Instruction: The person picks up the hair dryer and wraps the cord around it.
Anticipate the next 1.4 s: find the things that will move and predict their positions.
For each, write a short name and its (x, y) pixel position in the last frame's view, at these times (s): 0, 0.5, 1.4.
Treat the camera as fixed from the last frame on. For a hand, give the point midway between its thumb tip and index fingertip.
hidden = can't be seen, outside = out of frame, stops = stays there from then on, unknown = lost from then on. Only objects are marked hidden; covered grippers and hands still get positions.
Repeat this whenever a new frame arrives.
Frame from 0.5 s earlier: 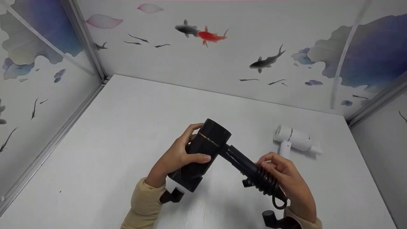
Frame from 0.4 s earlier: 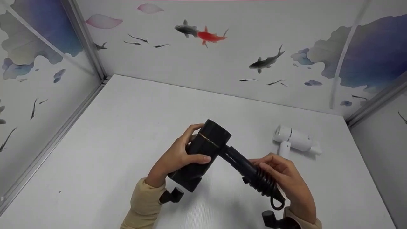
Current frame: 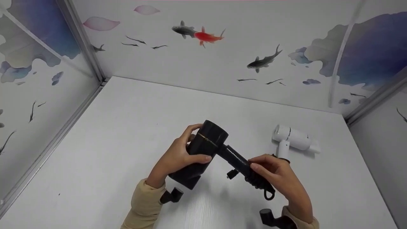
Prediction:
black hair dryer with cord: (218, 148) (219, 152) (260, 127)
left hand: (211, 141) (212, 144) (199, 130)
right hand: (253, 165) (239, 178) (256, 148)

